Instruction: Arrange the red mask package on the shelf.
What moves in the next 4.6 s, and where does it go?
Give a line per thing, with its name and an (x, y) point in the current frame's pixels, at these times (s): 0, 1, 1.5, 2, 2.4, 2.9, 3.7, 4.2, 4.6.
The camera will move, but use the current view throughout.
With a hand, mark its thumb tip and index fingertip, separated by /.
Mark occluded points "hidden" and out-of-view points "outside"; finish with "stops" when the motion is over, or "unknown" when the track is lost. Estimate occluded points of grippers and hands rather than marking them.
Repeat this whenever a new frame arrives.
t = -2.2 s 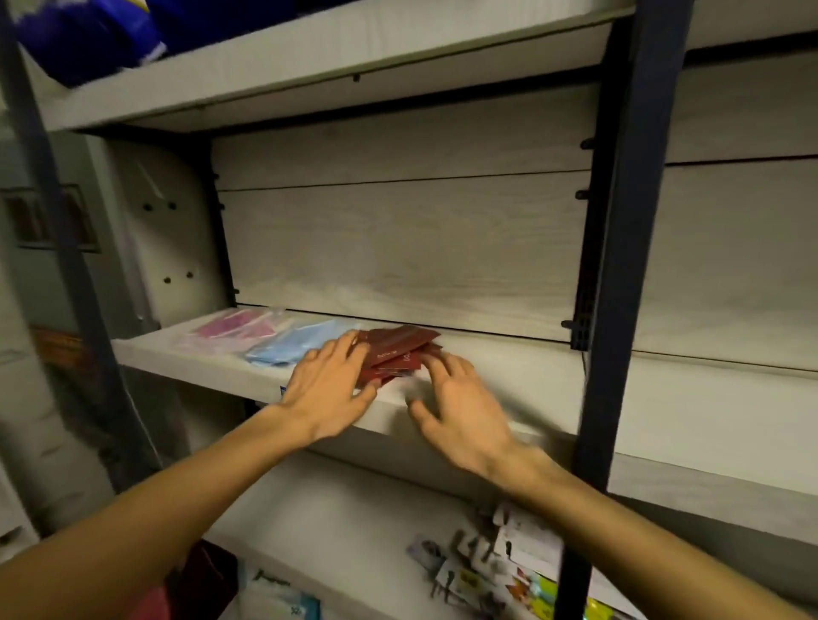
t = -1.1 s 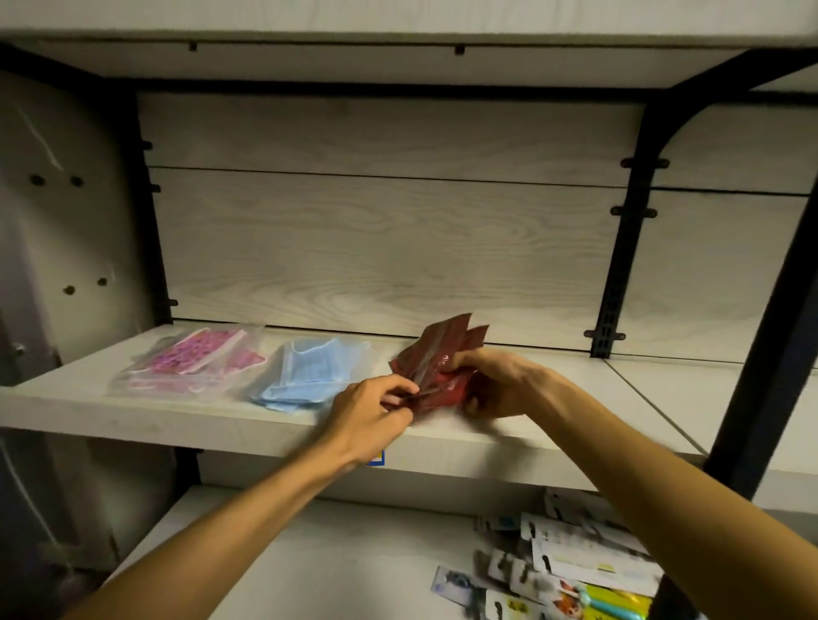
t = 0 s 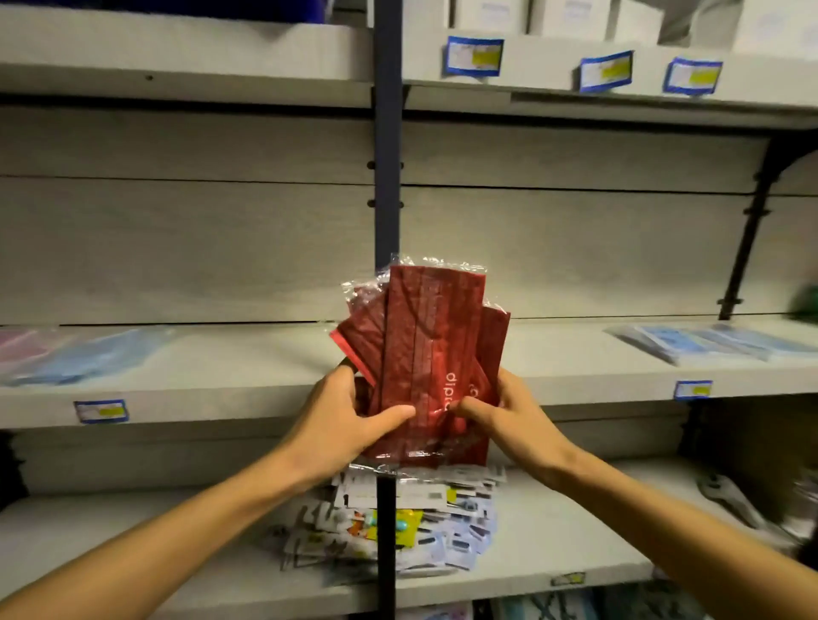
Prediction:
bunch of red mask packages: (426, 364) (513, 315) (491, 305) (494, 302) (495, 308) (493, 309) (489, 307) (499, 305) (500, 300)
left hand: (415, 408)/(396, 373) (501, 301)/(496, 304) (490, 308)/(484, 310) (493, 302)/(481, 305) (494, 294)/(494, 302) (498, 306)/(487, 308) (496, 289)/(477, 302) (484, 308)/(488, 307) (484, 301)/(476, 305)
right hand: (445, 401)/(440, 376) (531, 326)/(534, 314) (516, 305)/(515, 307) (535, 290)/(532, 290) (519, 309)/(516, 305) (521, 306)/(514, 308) (524, 307)/(520, 311) (536, 304)/(531, 305) (542, 294)/(537, 293)

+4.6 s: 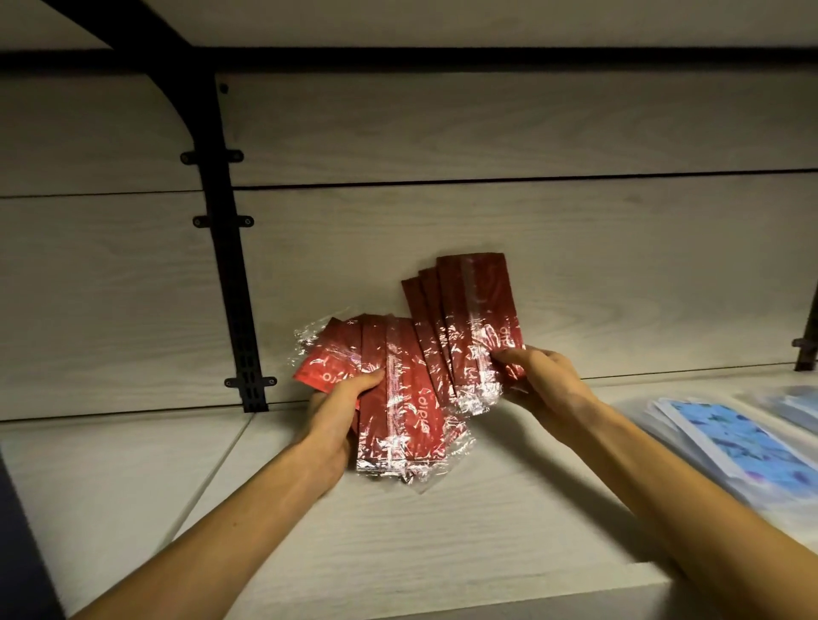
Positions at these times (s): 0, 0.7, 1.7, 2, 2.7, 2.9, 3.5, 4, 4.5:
bunch of red mask packages: (422, 371) (408, 380) (421, 378) (413, 388) (416, 374) (411, 372) (407, 413) (427, 387) (409, 404)
left hand: (389, 376)/(382, 379) (387, 353)/(386, 371) (387, 389)/(383, 381) (396, 379)/(385, 384) (383, 372)/(373, 373) (368, 358)/(363, 366) (393, 378)/(390, 385) (378, 391)/(386, 396) (389, 383)/(387, 379)
right hand: (493, 356)/(486, 355) (454, 389)/(454, 395) (488, 368)/(482, 367) (472, 376)/(464, 372) (482, 362)/(475, 360) (504, 351)/(503, 352) (478, 369)/(476, 376) (490, 352)/(478, 352) (439, 392)/(435, 408)

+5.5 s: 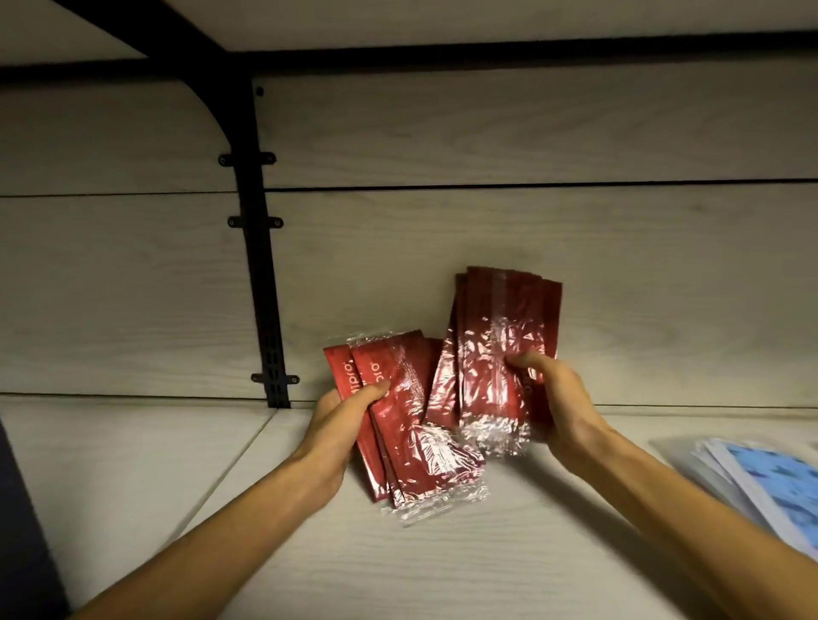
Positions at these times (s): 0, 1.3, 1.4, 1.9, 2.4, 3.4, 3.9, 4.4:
bunch of red mask packages: (445, 390) (452, 399) (451, 397) (458, 379) (470, 411) (472, 422) (492, 419) (488, 452)
left hand: (390, 385)/(390, 386) (407, 392)/(407, 391) (403, 391)/(403, 389) (388, 385)/(386, 383) (408, 411)/(400, 395) (423, 408)/(413, 399) (393, 420)/(404, 409) (428, 415)/(439, 399)
right hand: (505, 362)/(502, 374) (504, 366)/(509, 363) (507, 363)/(513, 362) (537, 352)/(538, 354) (535, 411)/(541, 412) (508, 417)/(502, 422) (530, 406)/(526, 415) (532, 401)/(529, 446)

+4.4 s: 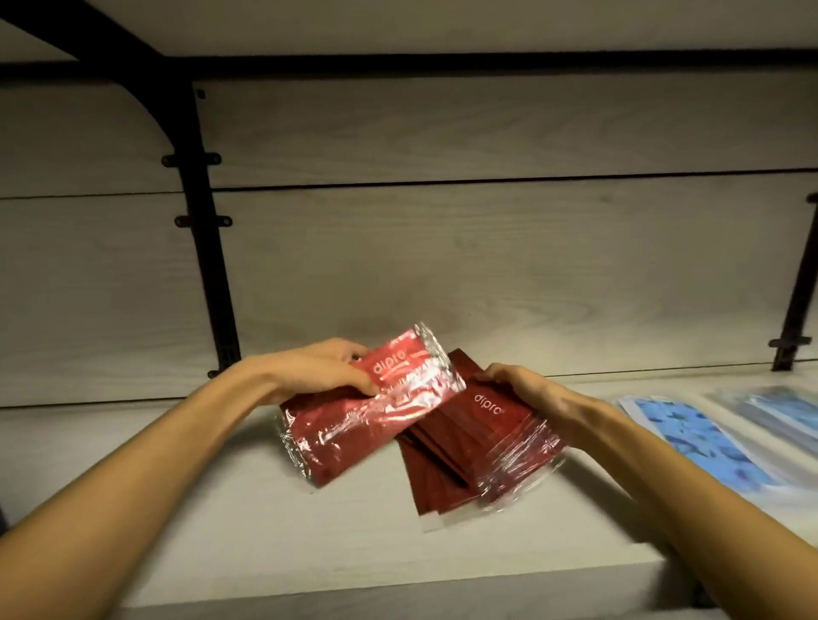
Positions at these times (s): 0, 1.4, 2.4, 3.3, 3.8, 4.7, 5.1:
bunch of red mask packages: (435, 422) (437, 438) (422, 420) (435, 416) (436, 427) (507, 428) (532, 442)
left hand: (378, 393)/(389, 379) (383, 419)/(377, 360) (374, 408)/(364, 363) (396, 427)/(379, 379) (395, 446)/(383, 393) (485, 425)/(478, 422) (520, 454)/(531, 445)
right hand: (472, 374)/(469, 413) (447, 425)/(435, 402) (477, 428)/(505, 346) (508, 418)/(512, 344) (495, 424)/(494, 394) (523, 413)/(529, 438) (573, 421)/(590, 462)

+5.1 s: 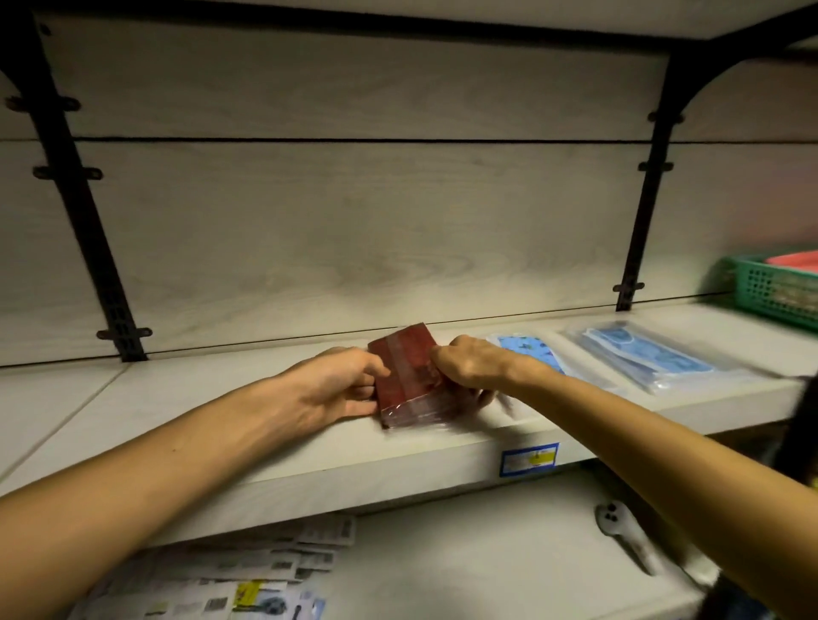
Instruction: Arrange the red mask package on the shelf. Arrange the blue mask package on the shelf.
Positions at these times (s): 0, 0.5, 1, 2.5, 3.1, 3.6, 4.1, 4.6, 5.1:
bunch of red mask packages: (414, 376) (403, 383) (396, 384) (415, 371) (415, 371) hidden hidden hidden hidden
left hand: (385, 380)/(395, 372) (394, 386)/(400, 382) (388, 382)/(377, 378) (473, 375)/(433, 354) outside outside outside outside outside
right hand: (433, 352)/(444, 383) (429, 364)/(455, 393) (443, 351)/(463, 383) (494, 354)/(478, 312) outside outside outside outside outside

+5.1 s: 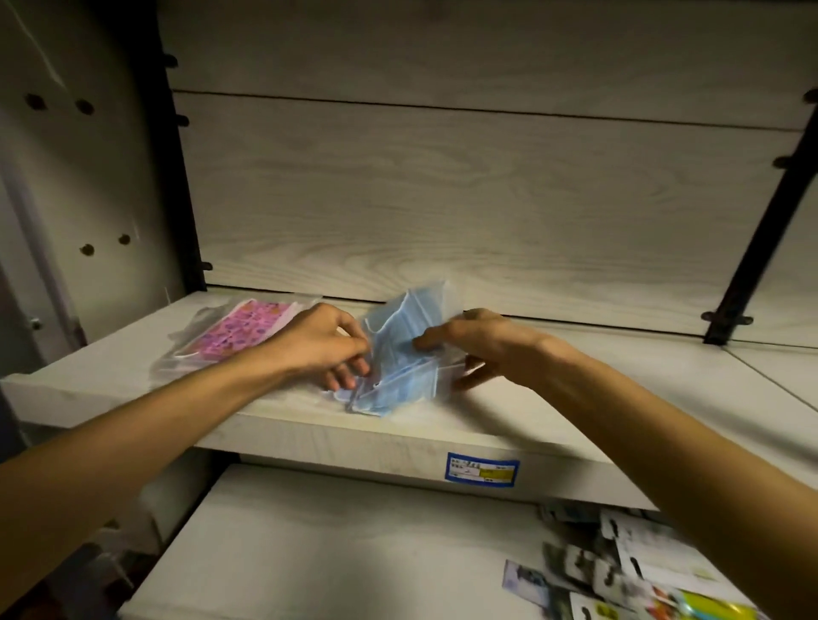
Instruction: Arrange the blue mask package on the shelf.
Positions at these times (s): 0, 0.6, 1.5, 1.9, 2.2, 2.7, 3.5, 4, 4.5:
bunch of plain blue mask packages: (403, 352) (483, 312) (494, 331) (508, 331) (512, 327) (504, 336) (499, 340) (511, 355) (513, 364)
left hand: (360, 345)/(367, 352) (475, 282)/(449, 300) (486, 293)/(479, 294) (489, 324)/(474, 297) (483, 318)/(481, 301) (468, 282)/(477, 300) (479, 313)/(468, 294) (486, 320)/(486, 302) (492, 313)/(482, 302)
right hand: (415, 347)/(428, 340) (523, 324)/(529, 312) (531, 317)/(541, 308) (569, 307)/(559, 305) (591, 291)/(585, 285) (612, 328)/(597, 333) (560, 307)/(560, 309) (541, 292)/(553, 275) (543, 305)/(543, 298)

